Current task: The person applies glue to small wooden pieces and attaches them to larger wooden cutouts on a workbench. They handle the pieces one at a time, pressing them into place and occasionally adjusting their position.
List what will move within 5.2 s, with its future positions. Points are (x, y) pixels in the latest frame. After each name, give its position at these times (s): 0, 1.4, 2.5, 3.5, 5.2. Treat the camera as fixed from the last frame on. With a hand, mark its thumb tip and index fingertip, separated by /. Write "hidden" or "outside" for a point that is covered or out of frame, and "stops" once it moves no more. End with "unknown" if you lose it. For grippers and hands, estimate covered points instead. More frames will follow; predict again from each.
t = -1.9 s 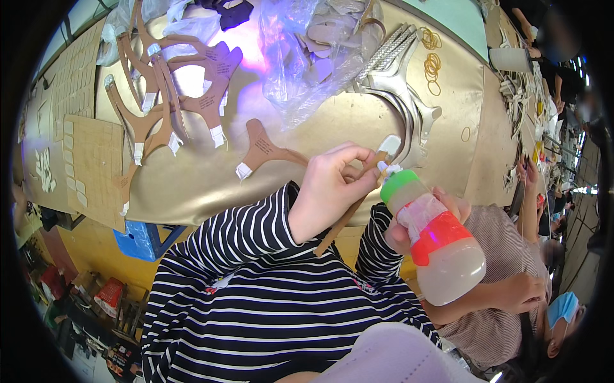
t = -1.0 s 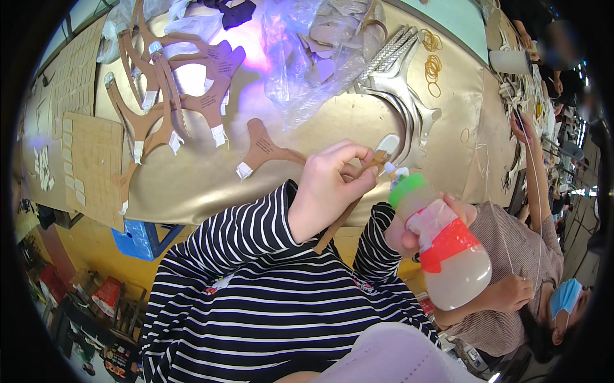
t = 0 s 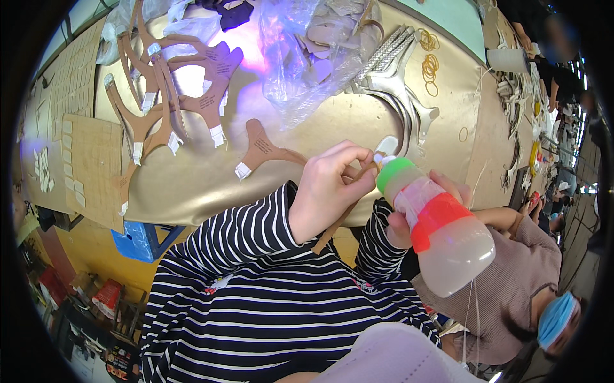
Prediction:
glue bottle with green cap and red label: (436, 223) (432, 226) (462, 192) (449, 170) (431, 184)
brown branched cutout with white tabs: (354, 184) (354, 183) (352, 181) (344, 178) (335, 198)
left hand: (372, 173)/(368, 162) (371, 167)/(371, 160) (368, 172)/(374, 139) (359, 153)/(363, 131) (325, 165)/(330, 138)
right hand: (377, 219)/(432, 173) (373, 228)/(427, 178) (388, 192)/(448, 147) (389, 172)/(434, 123) (380, 175)/(432, 136)

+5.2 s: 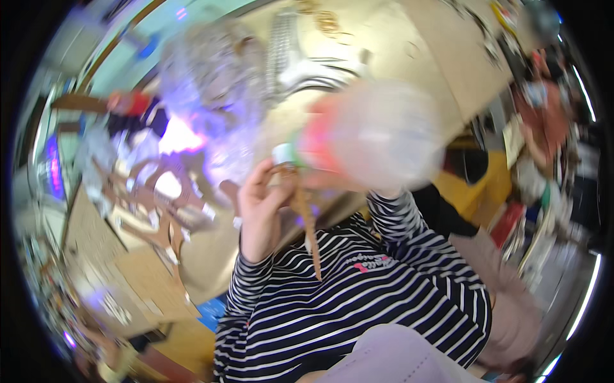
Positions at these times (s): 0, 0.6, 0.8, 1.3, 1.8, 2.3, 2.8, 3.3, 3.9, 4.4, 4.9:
glue bottle with green cap and red label: (360, 136) (366, 116) (367, 113) (374, 102) (372, 104) (375, 115) (367, 118) (368, 118) (325, 125) (314, 110) (306, 130)
brown branched cutout with white tabs: (297, 203) (310, 198) (329, 210) (288, 306) (222, 230) (221, 199) (225, 195) stops
left hand: (283, 180)/(276, 155) (306, 200)/(304, 178) (327, 207)/(331, 193) (280, 302)/(266, 281) (184, 196)/(180, 183) (185, 174)/(176, 165) (190, 166)/(183, 156) (199, 161)/(194, 155) (321, 215)/(319, 212) (322, 201)/(319, 196) (320, 199)/(318, 195)
right hand: (308, 165)/(323, 97) (378, 117)/(353, 106) (385, 110)/(355, 101) (389, 99)/(361, 89) (388, 102)/(360, 95) (390, 115)/(363, 102) (378, 123)/(357, 107) (378, 122)/(359, 104) (344, 110)/(312, 126) (323, 104)/(294, 105) (443, 234)/(393, 208)

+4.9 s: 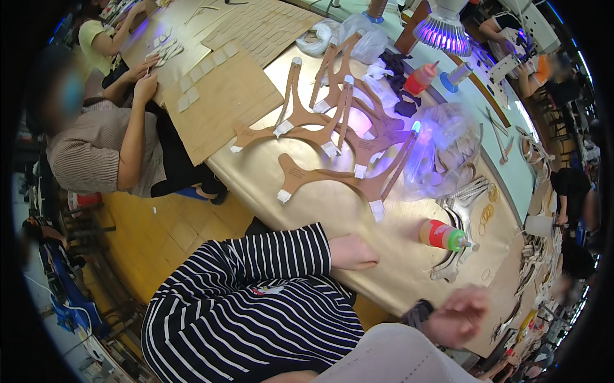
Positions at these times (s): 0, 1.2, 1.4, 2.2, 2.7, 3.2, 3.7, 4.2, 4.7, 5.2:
small tan rectangular patch: hidden hidden hidden (180, 110) (185, 105) (167, 97) (331, 213) (373, 215) (345, 217) (324, 218)
brown branched cutout with white tabs: (330, 84) (330, 84) (330, 84) (330, 84) (330, 84) (330, 84) (330, 84) (330, 84) (319, 66) (312, 54)
left hand: (373, 265)/(372, 262) (379, 258)/(378, 255) (368, 256)/(378, 250) (199, 109)/(183, 103) (187, 106)/(183, 108) (155, 101)/(155, 99) (313, 209)/(316, 200) (294, 137)/(300, 121) (310, 58)/(307, 46) (311, 38)/(313, 38)
right hand: (477, 334)/(475, 301) (500, 353)/(502, 331) (504, 373)/(504, 359) (400, 301)/(393, 273) (372, 277)/(367, 253) (350, 267)/(343, 245) (332, 224)/(340, 204) (357, 241)/(359, 236) (325, 241)/(323, 234) (331, 226)/(330, 218)

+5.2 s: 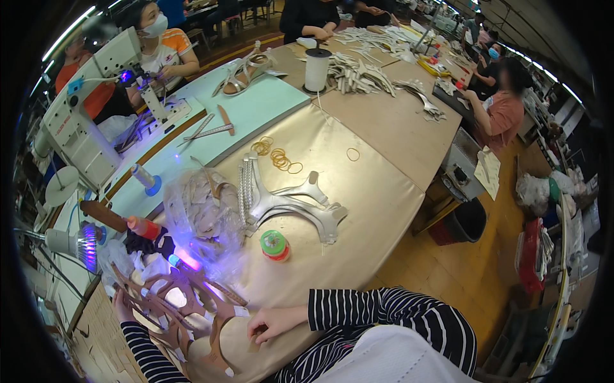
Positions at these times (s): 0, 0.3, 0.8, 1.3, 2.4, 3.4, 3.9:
brown branched cutout with white tabs: (224, 312) (224, 312) (224, 312) (224, 312) (224, 312) (234, 314) (244, 301)
small tan rectangular patch: (254, 344) (254, 346) (268, 342) (266, 341) (268, 349) (267, 345) (267, 343)
brown branched cutout with white tabs: (132, 292) (132, 303) (145, 305) (151, 303) (145, 313) stops
left hand: (119, 289)/(119, 286) (117, 294)/(115, 289) (118, 294)/(114, 289) (127, 292)/(115, 292) (205, 317)/(205, 304) (225, 310)/(230, 301) (244, 296)/(241, 286)

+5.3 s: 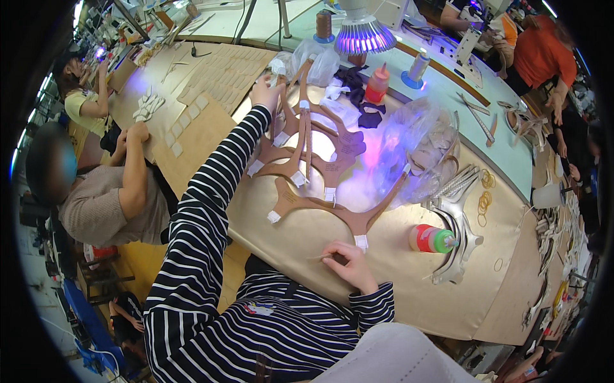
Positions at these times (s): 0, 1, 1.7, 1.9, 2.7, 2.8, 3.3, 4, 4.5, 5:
small tan rectangular patch: (317, 259) (315, 260) (316, 259) (317, 257) (385, 273) (396, 275) (388, 281) (371, 272) stops
brown branched cutout with white tabs: (304, 84) (304, 70) (293, 50) (266, 39) (259, 246) (301, 270) (341, 261) (289, 287) stops
left hand: (285, 87)/(273, 79) (303, 71)/(299, 68) (269, 28)/(271, 21) (242, 10)/(244, 3) (273, 245)/(282, 238) (326, 264)/(330, 258) (349, 263)/(352, 252) (336, 271)/(355, 263) stops
right hand: (326, 260)/(326, 255) (323, 258)/(323, 253) (325, 258)/(326, 253) (326, 257)/(327, 253) (392, 277)/(393, 268) (402, 280)/(403, 270) (395, 284)/(396, 274) (375, 273)/(378, 269) stops

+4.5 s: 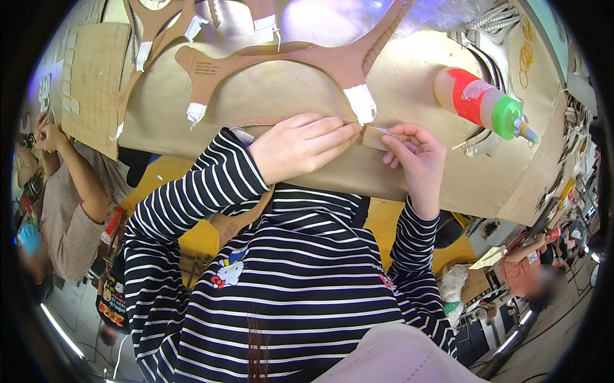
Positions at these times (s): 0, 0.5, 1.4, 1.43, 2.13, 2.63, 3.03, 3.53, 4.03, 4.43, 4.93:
small tan rectangular patch: (377, 138) (377, 139) (358, 204) (361, 207) (379, 146) hidden hidden hidden hidden hidden hidden
brown branched cutout with white tabs: (264, 193) (265, 193) (270, 191) (269, 193) (313, 137) (299, 117) (285, 126) (275, 139) stops
left hand: (325, 147)/(354, 132) (326, 147)/(353, 132) (330, 174)/(341, 162) (326, 178)/(338, 167) (337, 151)/(364, 137) (322, 143)/(348, 130) (283, 132)/(306, 118) (184, 74)/(186, 65) (155, 72)/(155, 60) (77, 113)/(36, 102) unknown
right hand: (385, 137)/(388, 132) (384, 139)/(387, 132) (379, 201)/(380, 199) (380, 200)/(381, 197) (404, 155)/(406, 146) (428, 151)/(439, 147) (560, 92)/(567, 90) (542, 23)/(549, 27) unknown

